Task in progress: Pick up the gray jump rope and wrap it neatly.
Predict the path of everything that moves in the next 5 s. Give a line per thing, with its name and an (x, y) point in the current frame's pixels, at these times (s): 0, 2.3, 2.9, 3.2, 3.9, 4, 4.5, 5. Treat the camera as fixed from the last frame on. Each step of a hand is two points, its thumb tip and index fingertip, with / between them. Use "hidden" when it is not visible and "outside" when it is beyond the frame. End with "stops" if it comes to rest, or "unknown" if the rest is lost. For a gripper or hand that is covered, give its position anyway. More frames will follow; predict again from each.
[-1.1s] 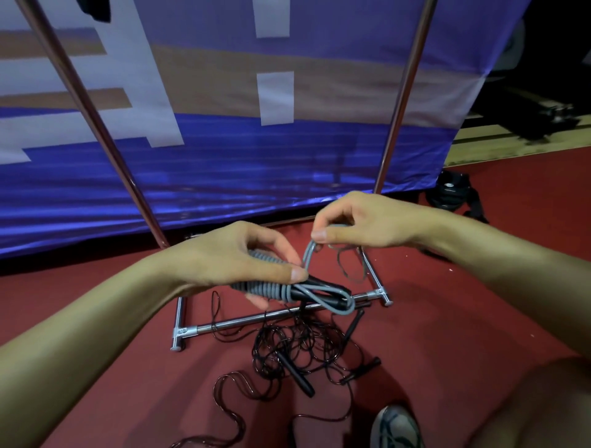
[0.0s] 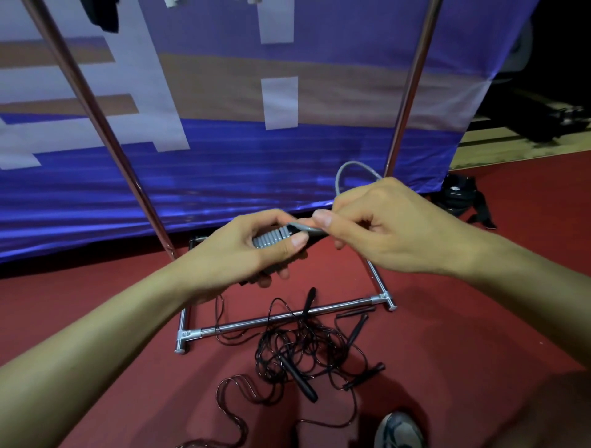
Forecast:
gray jump rope with black handles: (280, 240) (278, 277) (279, 254) (270, 250) (272, 237) (272, 237) (259, 243) (252, 233)
left hand: (303, 239)/(305, 238) (291, 279)/(296, 275) (295, 261)/(292, 257) (284, 224)/(290, 237) (291, 199)/(301, 217) (297, 201)/(300, 217) (286, 215)/(270, 222) (266, 207)/(262, 212)
right hand: (315, 212)/(347, 244) (310, 257)/(323, 268) (310, 250)/(306, 253) (323, 244)/(285, 218) (316, 252)/(338, 263) (314, 258)/(327, 273) (314, 246)/(310, 263) (327, 236)/(313, 241)

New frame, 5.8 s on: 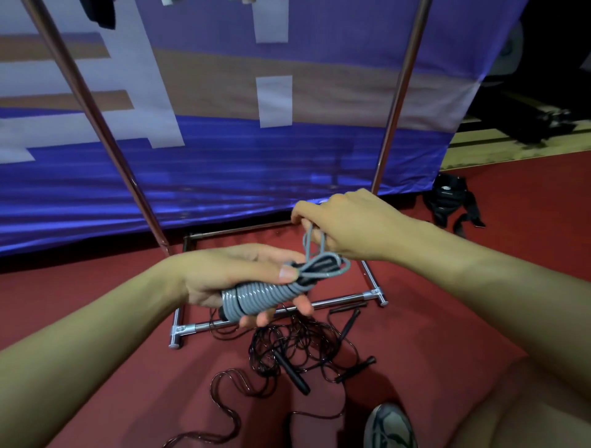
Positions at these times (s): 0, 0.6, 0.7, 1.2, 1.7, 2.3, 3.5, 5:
gray jump rope with black handles: (277, 289) (259, 261) (256, 255) (234, 207) (240, 212) (240, 209) (258, 230) (266, 257)
left hand: (301, 280)/(326, 275) (285, 261)/(287, 254) (280, 252)/(278, 248) (248, 180)/(242, 189) (246, 179)/(256, 202) (248, 184)/(257, 198) (270, 210)/(276, 221) (287, 256)/(288, 255)
right hand: (308, 226)/(297, 215) (318, 230)/(320, 239) (297, 234)/(307, 241) (283, 198)/(287, 195) (285, 211)/(296, 221) (301, 206)/(305, 223) (334, 232)/(325, 228) (278, 209)/(277, 195)

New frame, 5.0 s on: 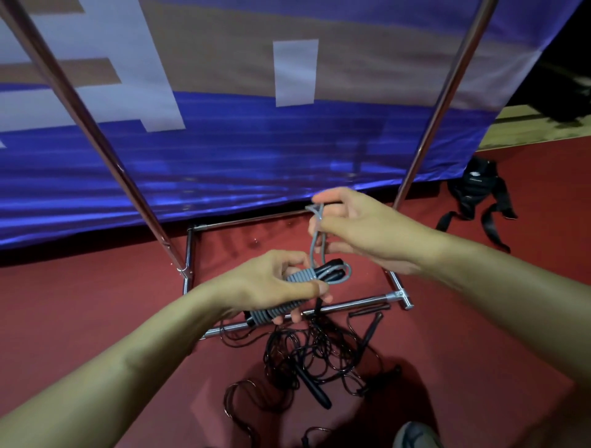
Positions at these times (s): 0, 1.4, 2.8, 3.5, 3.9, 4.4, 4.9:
gray jump rope with black handles: (297, 285) (314, 291) (338, 298) (335, 291) (340, 300) (336, 293) (324, 275)
left hand: (325, 285)/(323, 279) (347, 265)/(348, 256) (379, 289)/(369, 286) (370, 305)/(361, 293) (370, 317)/(353, 299) (368, 304)/(360, 294) (358, 279)/(345, 267)
right hand: (313, 225)/(310, 203) (413, 242)/(395, 259) (371, 237)/(356, 238) (374, 254)/(358, 243) (371, 260)/(357, 258) (372, 248)/(357, 231) (383, 244)/(376, 234)

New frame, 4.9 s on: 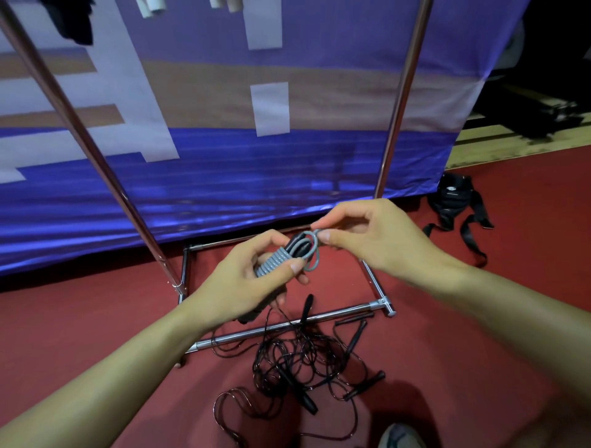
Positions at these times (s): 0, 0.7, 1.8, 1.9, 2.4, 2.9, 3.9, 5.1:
gray jump rope with black handles: (277, 263) (278, 265) (268, 267) (272, 270) (294, 268) (299, 278) (294, 279) outside
left hand: (301, 263)/(296, 257) (307, 265)/(297, 256) (305, 262)/(301, 268) (307, 266)/(299, 272) (319, 261)/(310, 270) (326, 270)/(313, 277) (322, 250)/(326, 259) outside
right hand: (324, 237)/(318, 229) (316, 238)/(315, 240) (309, 250)/(301, 245) (311, 253)/(305, 247) (323, 249)/(315, 236) (320, 255)/(322, 234) (354, 185)/(360, 184) outside

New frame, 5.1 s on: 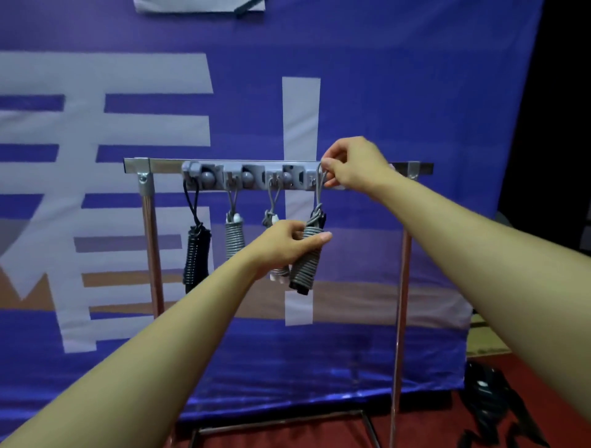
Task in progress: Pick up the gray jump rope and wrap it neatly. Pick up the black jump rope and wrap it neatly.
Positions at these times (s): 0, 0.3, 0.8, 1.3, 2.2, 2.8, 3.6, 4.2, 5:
gray jump rope with black handles: (308, 253) (314, 244) (309, 255) hidden hidden hidden (312, 312) stops
left hand: (332, 232)/(316, 240) (325, 240)/(314, 226) (308, 267)/(299, 260) outside outside outside (222, 444)/(214, 447) outside outside/(266, 433)
right hand: (326, 160)/(325, 164) (323, 163)/(323, 164) (327, 185)/(321, 179) outside outside outside outside outside outside

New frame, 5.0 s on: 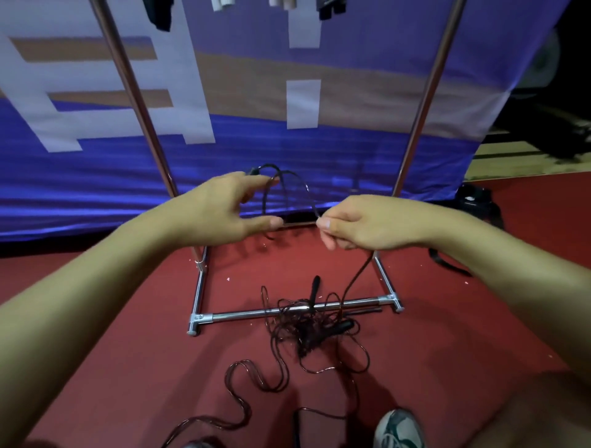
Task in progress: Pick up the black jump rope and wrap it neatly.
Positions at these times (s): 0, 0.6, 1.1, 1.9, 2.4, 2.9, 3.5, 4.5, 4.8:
black jump rope: (312, 208) (302, 224) (303, 216) (297, 218) (308, 224) (312, 220) (306, 221) (303, 228) (293, 236)
left hand: (282, 220)/(275, 183) (287, 216)/(279, 226) (271, 222)/(262, 216) (251, 228)/(250, 226) (279, 208)/(262, 225) (254, 225)/(251, 208) (285, 208)/(271, 222) (251, 209)/(237, 224) (225, 220)/(218, 228)
right hand: (315, 219)/(333, 248) (307, 223)/(336, 250) (312, 228)/(334, 251) (334, 231)/(347, 249) (317, 234)/(348, 256) (334, 238)/(347, 255) (320, 234)/(342, 252) (368, 272)/(370, 277) (362, 262)/(369, 265)

